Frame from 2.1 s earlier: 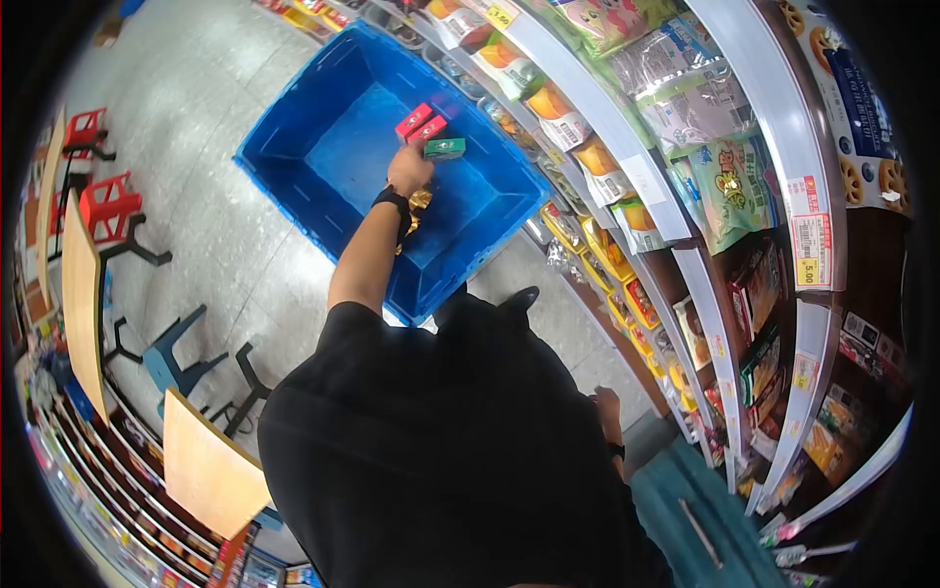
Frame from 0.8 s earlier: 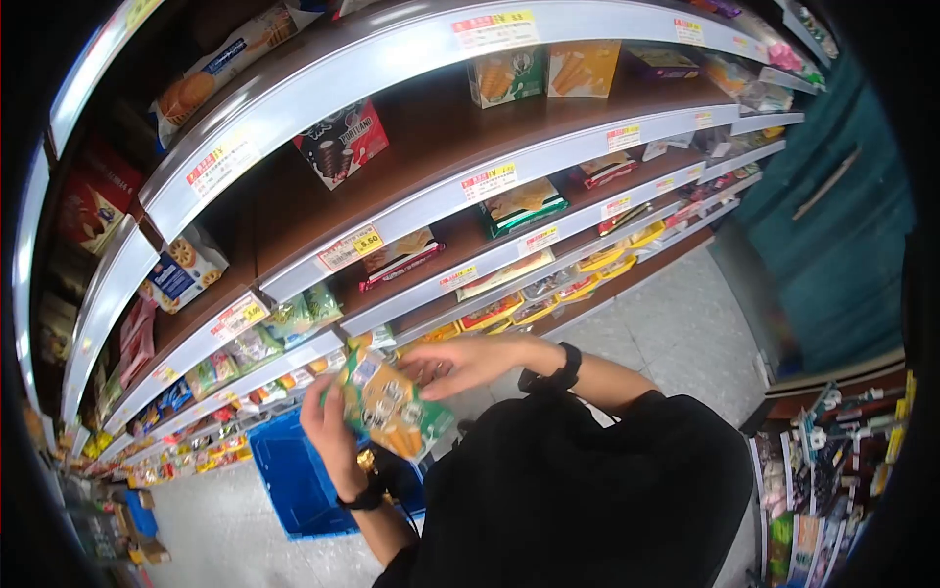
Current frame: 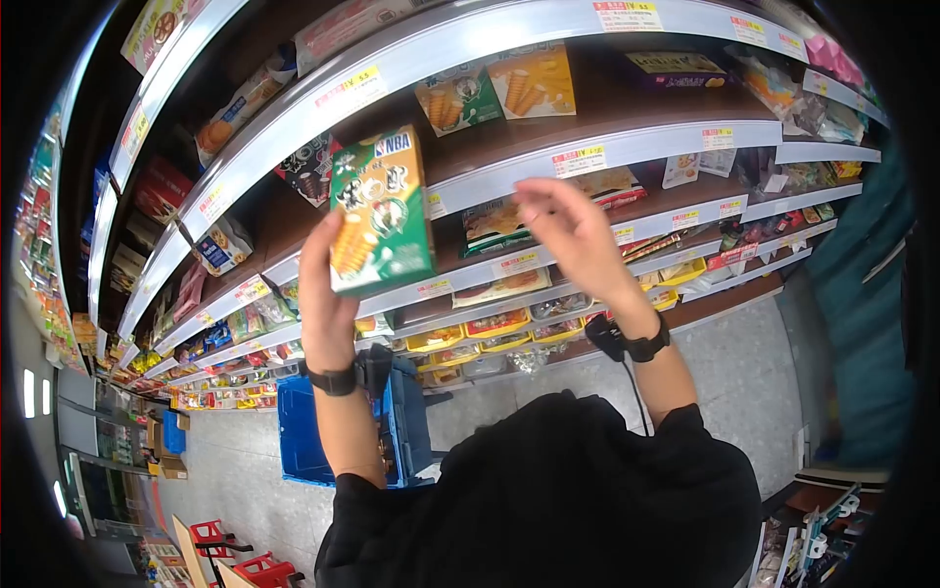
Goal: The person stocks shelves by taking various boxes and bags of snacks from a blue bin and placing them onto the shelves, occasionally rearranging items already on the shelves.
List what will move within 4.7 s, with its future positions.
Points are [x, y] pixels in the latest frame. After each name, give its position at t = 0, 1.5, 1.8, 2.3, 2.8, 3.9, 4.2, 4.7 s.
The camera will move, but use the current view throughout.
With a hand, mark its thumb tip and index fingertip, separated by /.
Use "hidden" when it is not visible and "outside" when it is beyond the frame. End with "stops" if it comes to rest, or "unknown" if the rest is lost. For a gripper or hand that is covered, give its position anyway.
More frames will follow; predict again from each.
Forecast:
green NBA wafer box: [379, 213] [437, 110] [449, 105] [463, 100] stops
left hand: [332, 215]/[353, 203] [432, 118]/[417, 116] [451, 114]/[434, 110] [467, 115]/[426, 94] [463, 115]/[424, 89] [454, 123]/[430, 112] stops
right hand: [528, 216]/[522, 191] [609, 123]/[609, 125] [610, 124]/[608, 125] [607, 125]/[605, 122] [607, 124]/[605, 121] [530, 91]/[543, 77] [523, 90]/[534, 74] [523, 92]/[530, 81]

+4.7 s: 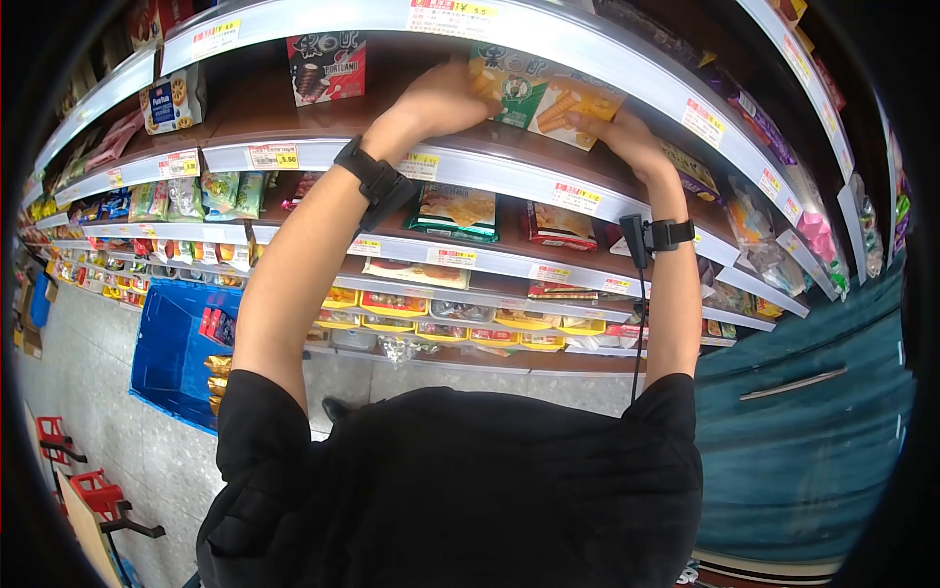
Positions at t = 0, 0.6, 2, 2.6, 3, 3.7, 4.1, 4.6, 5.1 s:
red and black NBA wafer box: hidden hidden [206, 323] [206, 323] [208, 312] [182, 306] [224, 307] [333, 293] [443, 275]
red and black NBA wafer box: hidden hidden [217, 324] [217, 324] [219, 319] [198, 315] [230, 337] [347, 335] [464, 297]
left hand: [496, 105]/[477, 85] [496, 107]/[473, 87] [223, 320]/[226, 331] [202, 334]/[198, 335] [217, 320]/[204, 320] [187, 320]/[183, 318] [183, 333]/[200, 299] [302, 296]/[322, 280] [313, 119]/[284, 84]
right hand: [572, 118]/[575, 110] [573, 123]/[574, 110] [308, 309]/[306, 302] [453, 409]/[455, 416] [413, 453]/[418, 454] [392, 393]/[400, 397] [263, 315]/[269, 292] [358, 340]/[369, 281] [500, 283]/[480, 255]

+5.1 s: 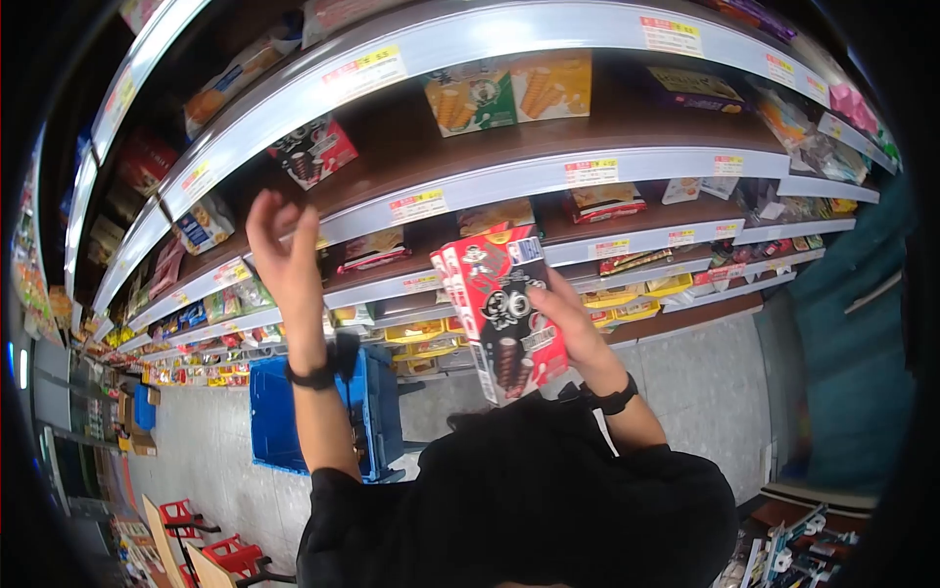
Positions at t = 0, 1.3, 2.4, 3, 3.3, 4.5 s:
red and black NBA wafer box: [314, 151] [399, 111] [398, 110] [398, 110] [398, 110] hidden
red and black NBA wafer box: [477, 301] [491, 304] [308, 218] [320, 160] [333, 147] [395, 120]
red and black NBA wafer box: [510, 312] [513, 320] [534, 290] [530, 302] [540, 305] [525, 317]
left hand: [307, 211]/[272, 192] [372, 115]/[360, 104] [250, 207]/[254, 190] [252, 129]/[260, 117] [245, 114]/[257, 103] [388, 102]/[382, 112]
right hand: [534, 291]/[512, 268] [535, 312]/[526, 261] [562, 272]/[536, 270] [554, 285]/[531, 284] [559, 291]/[538, 289] [542, 300]/[521, 301]

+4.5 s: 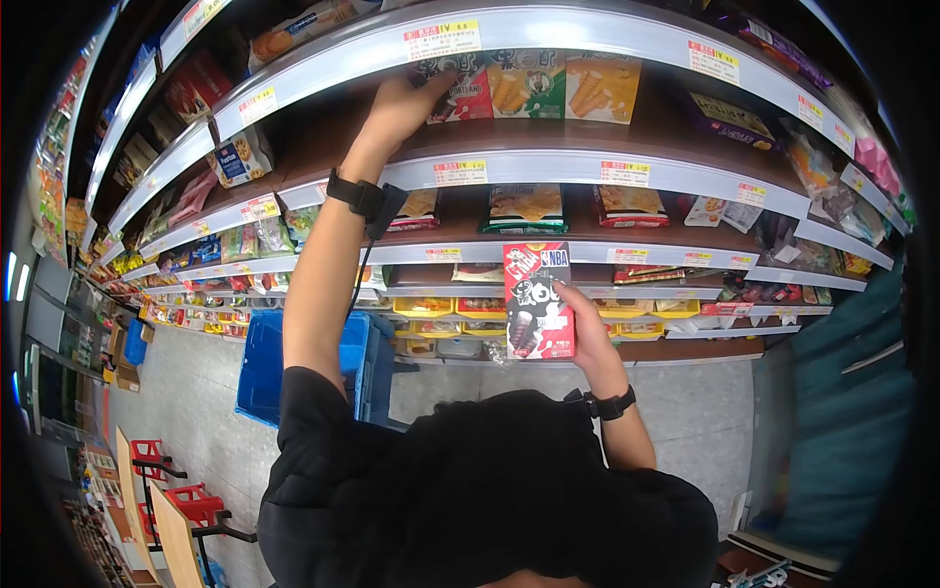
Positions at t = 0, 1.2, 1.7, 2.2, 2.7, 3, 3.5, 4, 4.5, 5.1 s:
red and black NBA wafer box: [539, 300] [345, 143] [353, 112] [366, 116] [396, 113] [425, 105] [452, 98] stops
left hand: [453, 73]/[444, 82] [309, 151]/[311, 150] [314, 106]/[317, 99] [321, 99]/[328, 77] [365, 98]/[363, 65] [404, 89]/[406, 58] [436, 75]/[445, 70] [419, 103]/[413, 79] [418, 391]/[419, 389] [327, 395]/[330, 395]
right hand: [559, 284]/[539, 283] [562, 243]/[548, 233] [585, 232]/[566, 229] [601, 234]/[583, 230] [592, 234]/[575, 231] [582, 235]/[562, 233] [657, 185]/[659, 162] [629, 114]/[648, 91] [630, 116]/[641, 107] [588, 244]/[602, 231]

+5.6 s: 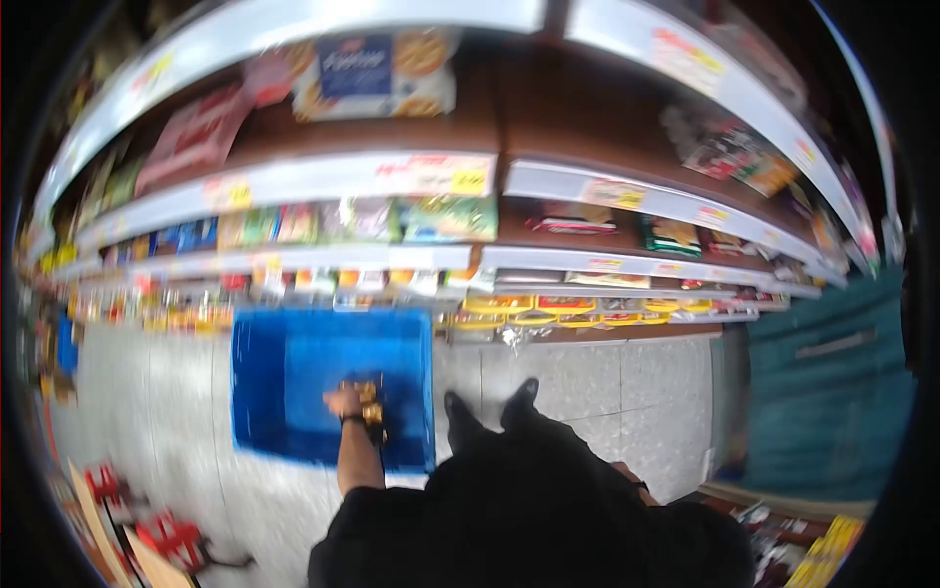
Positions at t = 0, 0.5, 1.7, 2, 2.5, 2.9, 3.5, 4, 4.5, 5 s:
gold and brown cookie pack: [363, 391] [367, 386] [587, 357] [702, 361] [690, 285] [698, 297] [645, 128] hidden hidden hidden
left hand: [349, 381]/[335, 385] [352, 385]/[349, 381] [505, 417]/[472, 362] [691, 382]/[678, 284] [654, 298]/[618, 232] [646, 314]/[612, 241] [623, 90]/[582, 82] [567, 15]/[543, 3] [667, 63]/[650, 35] [672, 97]/[667, 64]
right hand: [601, 466]/[601, 467] [594, 411]/[597, 416] [624, 328]/[593, 281] [693, 356]/[691, 295] [713, 319]/[693, 264] [736, 276]/[731, 232] [643, 309]/[632, 297] [610, 398]/[606, 404] [603, 427]/[599, 430] [603, 413]/[599, 416]

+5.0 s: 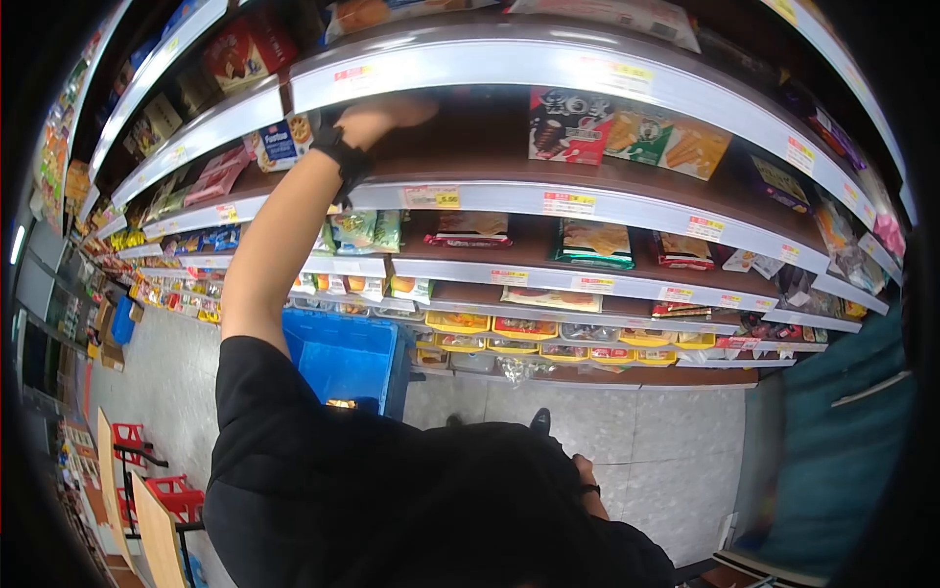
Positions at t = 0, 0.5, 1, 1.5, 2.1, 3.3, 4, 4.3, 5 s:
gold and brown cookie pack: [341, 404] [341, 404] [341, 407] [344, 405] [334, 398] [357, 170] [417, 119] [424, 115] [438, 104]
left hand: [456, 97]/[456, 70] [325, 323]/[333, 309] [332, 404]/[327, 412] [336, 406]/[339, 407] [328, 397]/[330, 395] [267, 181]/[285, 164] [348, 121]/[352, 123] [362, 127]/[354, 119] [405, 105]/[399, 88]
right hand: [572, 451]/[568, 454] [561, 452]/[564, 453] [542, 442]/[546, 444] [544, 465]/[548, 462] [545, 460]/[545, 459] [556, 431]/[553, 439] [560, 433]/[556, 436] [561, 427]/[557, 431] [565, 438]/[561, 440]

